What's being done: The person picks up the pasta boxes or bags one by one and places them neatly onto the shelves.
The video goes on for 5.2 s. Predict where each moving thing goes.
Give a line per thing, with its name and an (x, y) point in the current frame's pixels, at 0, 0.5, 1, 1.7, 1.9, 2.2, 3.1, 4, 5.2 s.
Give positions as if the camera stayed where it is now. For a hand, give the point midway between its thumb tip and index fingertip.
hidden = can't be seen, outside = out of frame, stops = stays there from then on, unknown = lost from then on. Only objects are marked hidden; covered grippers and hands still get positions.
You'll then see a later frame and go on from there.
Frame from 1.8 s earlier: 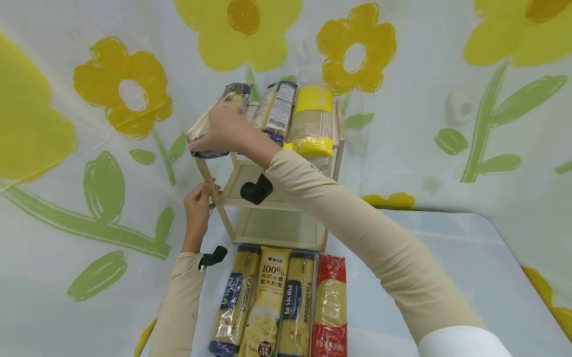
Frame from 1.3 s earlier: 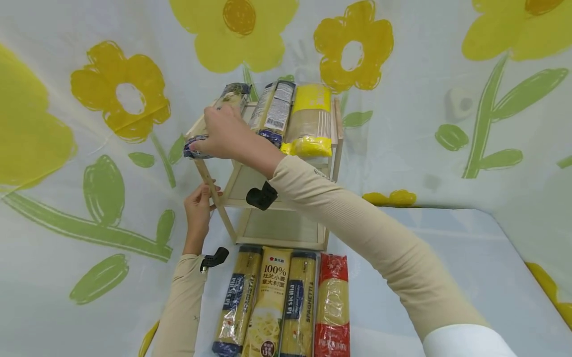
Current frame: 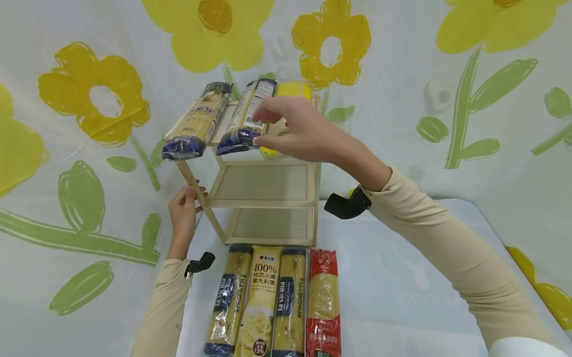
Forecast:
red spaghetti bag: (324, 301) (324, 301) (324, 301) (324, 301) (324, 301) (324, 301) (323, 301) (326, 301) (314, 287)
right hand: (252, 133) (284, 143) (309, 175) (331, 223) (332, 239) (332, 255) (314, 293) (319, 294) (303, 275)

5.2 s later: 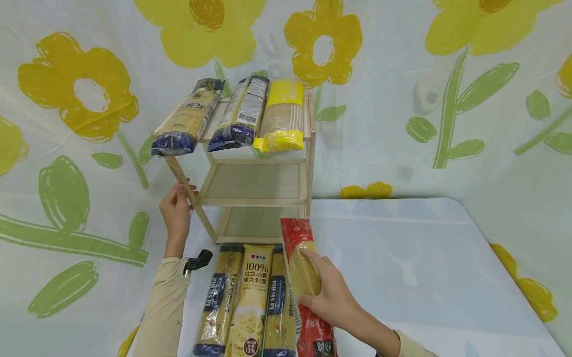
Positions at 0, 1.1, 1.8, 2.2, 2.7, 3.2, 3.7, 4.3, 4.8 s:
red spaghetti bag: (307, 285) (282, 208) (282, 184) stops
left hand: (182, 182) (183, 182) (182, 182) (182, 182) (182, 182) (185, 196) (195, 236) (209, 270) (221, 302)
right hand: (296, 273) (272, 188) (276, 170) (274, 177) (285, 166) (306, 151) stops

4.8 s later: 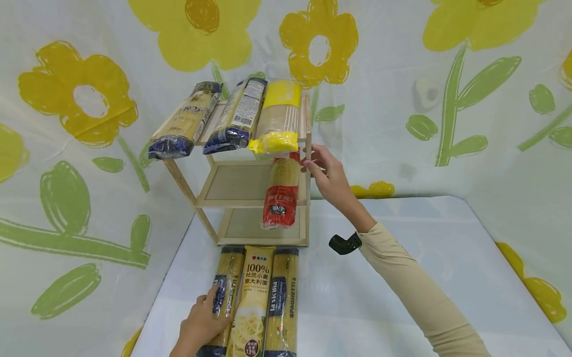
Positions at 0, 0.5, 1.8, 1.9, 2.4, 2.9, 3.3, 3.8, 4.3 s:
La Sicilia spaghetti pack with navy label: (223, 298) (223, 300) (208, 290) (204, 287) (195, 273) (197, 253) (203, 227) (208, 207) (213, 196)
left hand: (222, 303) (224, 306) (202, 294) (198, 291) (189, 275) (190, 253) (197, 229) (205, 208) (210, 193)

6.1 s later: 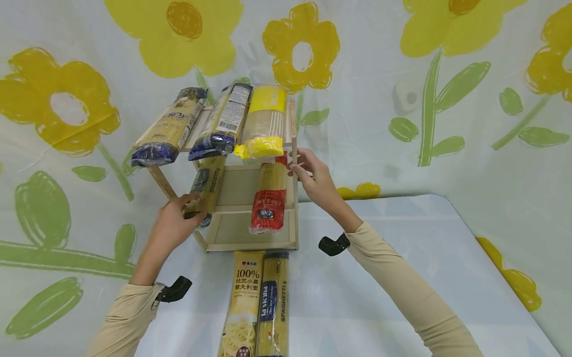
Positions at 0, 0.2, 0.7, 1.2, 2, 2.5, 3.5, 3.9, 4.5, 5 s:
pale yellow 100% durum pasta bag: (242, 305) (242, 305) (242, 305) (242, 305) (242, 305) (242, 308) (242, 306) (240, 306) (236, 302) (230, 301)
left hand: (199, 205) (199, 213) (201, 235) (217, 267) (237, 285) (241, 306) (247, 308) (242, 307) (234, 305) (229, 303)

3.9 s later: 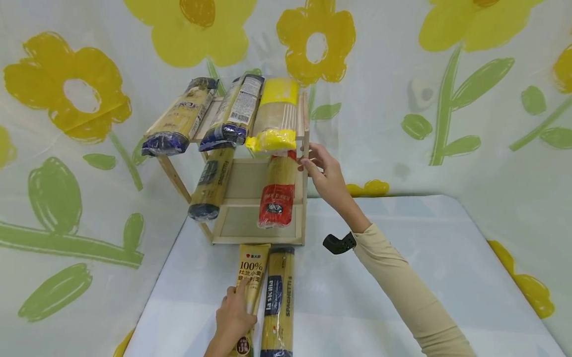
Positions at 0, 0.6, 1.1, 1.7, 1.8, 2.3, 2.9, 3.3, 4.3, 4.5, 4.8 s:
pale yellow 100% durum pasta bag: (246, 299) (241, 296) (236, 295) (232, 294) (230, 292) (221, 289) (217, 273) (219, 245) (226, 204) (230, 195) (235, 186)
left hand: (247, 300) (240, 298) (235, 296) (231, 293) (231, 292) (217, 288) (216, 266) (218, 238) (225, 193) (230, 184) (236, 176)

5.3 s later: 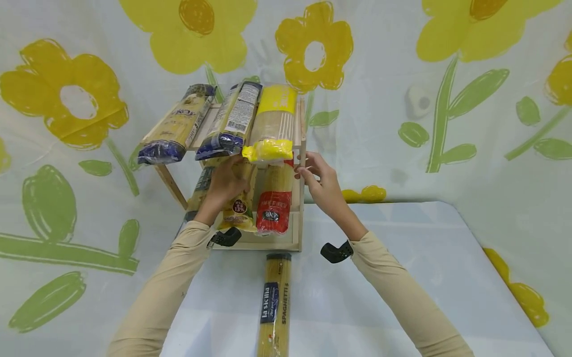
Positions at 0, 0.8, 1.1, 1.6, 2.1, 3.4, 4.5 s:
left hand: (243, 173) (244, 175) (242, 178) (243, 185) (238, 200) (248, 254) (275, 306)

